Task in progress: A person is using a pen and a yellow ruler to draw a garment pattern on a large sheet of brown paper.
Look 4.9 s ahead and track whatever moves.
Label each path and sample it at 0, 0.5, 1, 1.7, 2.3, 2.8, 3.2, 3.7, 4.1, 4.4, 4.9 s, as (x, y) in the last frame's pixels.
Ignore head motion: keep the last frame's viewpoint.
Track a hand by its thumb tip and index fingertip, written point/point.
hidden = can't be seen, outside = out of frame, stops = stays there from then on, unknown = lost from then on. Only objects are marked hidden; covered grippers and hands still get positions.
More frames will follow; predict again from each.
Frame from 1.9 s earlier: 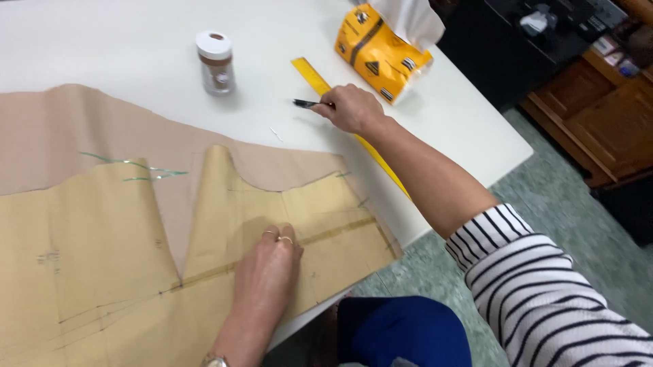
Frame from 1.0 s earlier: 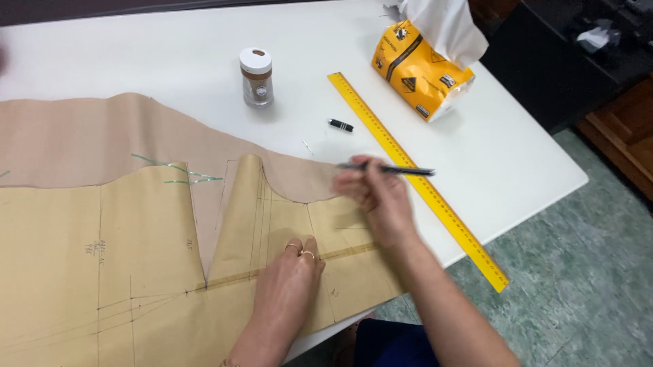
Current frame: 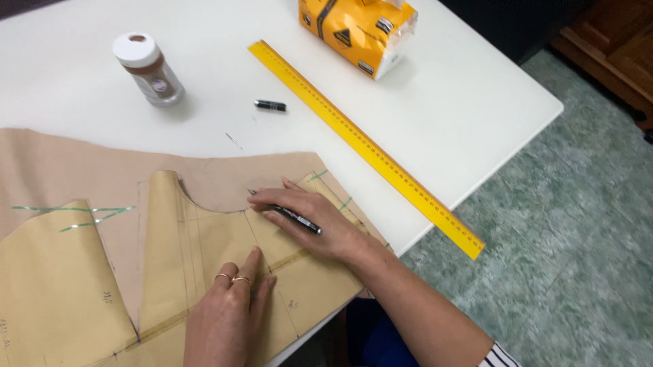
black pen: (289, 214) (305, 195) (280, 173) (288, 173) (294, 165) (305, 164) (305, 165) (305, 162) (296, 172) (290, 175) (289, 176)
left hand: (271, 280)/(255, 249) (288, 288)/(256, 241) (297, 280)/(258, 232) (252, 269)/(254, 219) (256, 264)/(249, 215) (256, 250)/(251, 209) (273, 245)/(247, 212) (312, 265)/(252, 209) (293, 246)/(252, 209) (291, 245)/(257, 208) (292, 241)/(250, 209)
right hand: (268, 215)/(250, 203) (279, 193)/(265, 182) (251, 178)/(245, 184) (264, 183)/(262, 186) (271, 173)/(271, 175) (291, 177)/(293, 180) (291, 178)/(291, 179) (286, 177)/(284, 178) (270, 188)/(270, 181) (266, 188)/(262, 187) (268, 190)/(264, 186)

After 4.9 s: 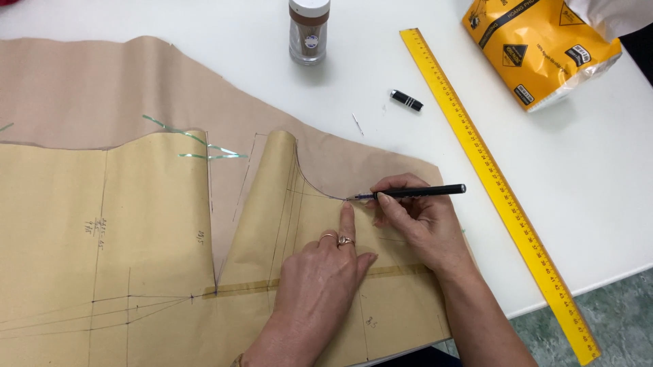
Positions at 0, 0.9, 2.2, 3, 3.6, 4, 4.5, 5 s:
black pen: (408, 192) (410, 192) (411, 184) (409, 182) (418, 187) outside outside outside
left hand: (374, 256)/(345, 206) (373, 258)/(345, 206) (374, 253)/(345, 205) (349, 283)/(357, 263) (377, 330)/(370, 290) (375, 329)/(372, 300) (367, 344)/(373, 301) (362, 332)/(372, 298)
right hand: (381, 198)/(375, 190) (380, 197)/(374, 190) (382, 189)/(378, 181) (379, 186)/(374, 181) (388, 190)/(385, 187) (421, 360)/(421, 352) outside outside

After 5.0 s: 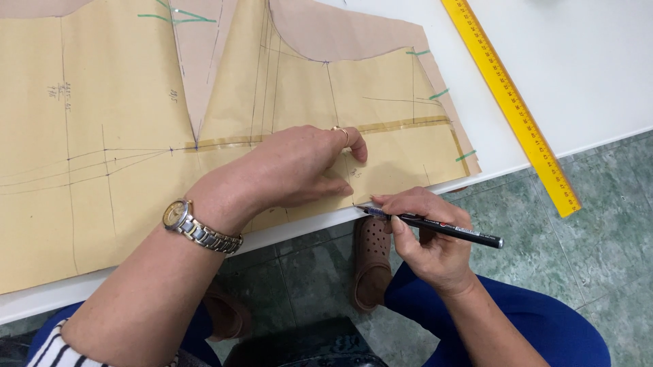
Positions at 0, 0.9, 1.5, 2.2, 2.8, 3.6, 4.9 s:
left hand: (344, 189)/(354, 159) (342, 189)/(353, 159) (345, 186)/(353, 159) (344, 185)/(352, 158) (342, 184)/(351, 159) (339, 218)/(349, 159) (337, 216)/(344, 166)

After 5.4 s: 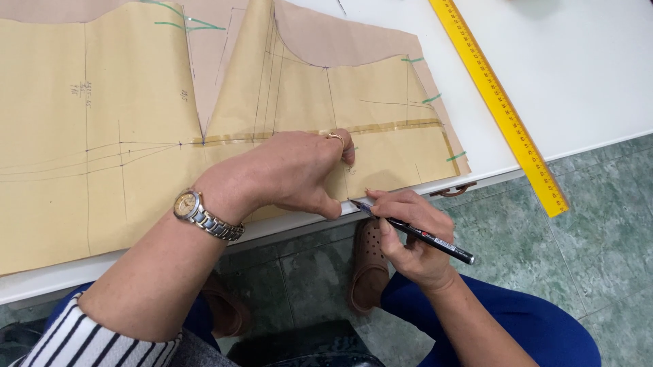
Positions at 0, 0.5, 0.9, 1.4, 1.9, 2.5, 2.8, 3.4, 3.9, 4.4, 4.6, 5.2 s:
black pen: (413, 230) (390, 256) (379, 240) (381, 240) (381, 238) (383, 237) (384, 235) (387, 236) (436, 227) (431, 214) (425, 218) (420, 222)
right hand: (381, 216)/(374, 211) (365, 246)/(351, 233) (355, 230)/(346, 222) (356, 226)/(347, 222) (358, 225)/(349, 222) (359, 223)/(349, 221) (362, 226)/(353, 219) (367, 222)/(360, 218) (419, 224)/(403, 182) (395, 200)/(385, 199) (389, 207)/(383, 201) (386, 210)/(379, 207)

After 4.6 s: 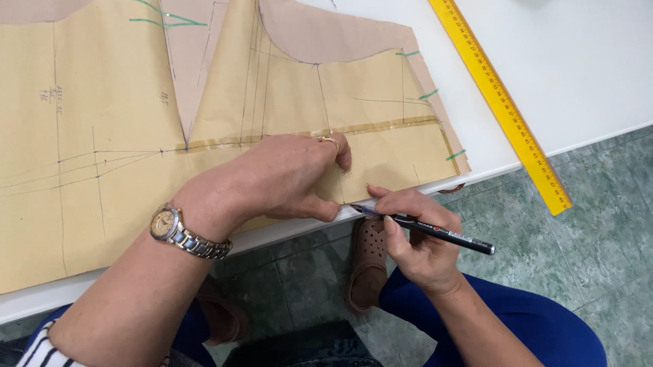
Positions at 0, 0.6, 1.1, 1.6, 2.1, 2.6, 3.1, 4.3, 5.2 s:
black pen: (422, 227) (418, 232) (418, 230) (419, 231) (421, 231) (533, 194) (558, 161) (498, 163) (491, 156)
brown paper pattern: (163, 152) (163, 152) (163, 152) (163, 152) (163, 152) (163, 152) (163, 152) (174, 147) (177, 148)
pinkish-beige fabric: (184, 12) (184, 12) (184, 12) (184, 12) (184, 12) (184, 12) (184, 12) outside outside
left hand: (336, 217)/(340, 169) (335, 215)/(342, 170) (333, 213)/(341, 169) (335, 215)/(341, 171) (340, 214)/(344, 169) (340, 219)/(343, 177) (335, 205)/(342, 173) (346, 179)/(364, 174) (386, 159)/(391, 155)
right hand: (384, 217)/(377, 210) (381, 220)/(374, 216) (381, 219)/(373, 215) (382, 218)/(375, 216) (385, 218)/(376, 214) (497, 173)/(480, 164) (534, 141)/(512, 132) (472, 162)/(468, 153) (465, 170)/(462, 143)

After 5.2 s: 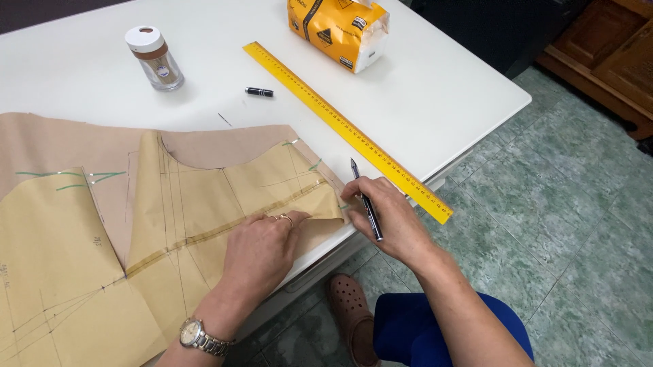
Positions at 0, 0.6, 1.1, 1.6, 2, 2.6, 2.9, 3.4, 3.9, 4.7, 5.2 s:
black pen: (366, 201) (367, 200) (351, 204) (366, 201) (362, 209) (346, 225) (347, 226) (344, 225) (341, 227) (356, 207) (344, 204)
brown paper pattern: (120, 277) (122, 278) (123, 277) (116, 279) (104, 267) (80, 285) (81, 285) (81, 284) (82, 284) (73, 286) (73, 286)
pinkish-beige fabric: (71, 146) (70, 144) (72, 145) (68, 146) (74, 130) (56, 140) (58, 139) (52, 139) stops
green tape strip: (343, 209) (343, 209) (343, 209) (343, 209) (343, 209) (343, 209) (343, 209) (323, 236) (320, 235) (328, 213) (271, 220)
left hand: (294, 228)/(302, 222) (293, 225)/(301, 220) (293, 218)/(300, 222) (277, 244)/(302, 213) (268, 256)/(305, 230) (304, 265)/(293, 270) (306, 245)/(314, 227) (322, 247)/(322, 232) (322, 247)/(321, 232) (325, 221)/(322, 209) (301, 198)/(305, 204)
right hand: (353, 217)/(343, 198) (351, 209)/(342, 199) (333, 220)/(334, 205) (346, 207)/(347, 201) (348, 219)/(345, 214) (334, 240)/(332, 239) (332, 242)/(330, 239) (332, 238)/(327, 235) (329, 240)/(327, 237) (321, 223)/(332, 210) (306, 217)/(319, 205)

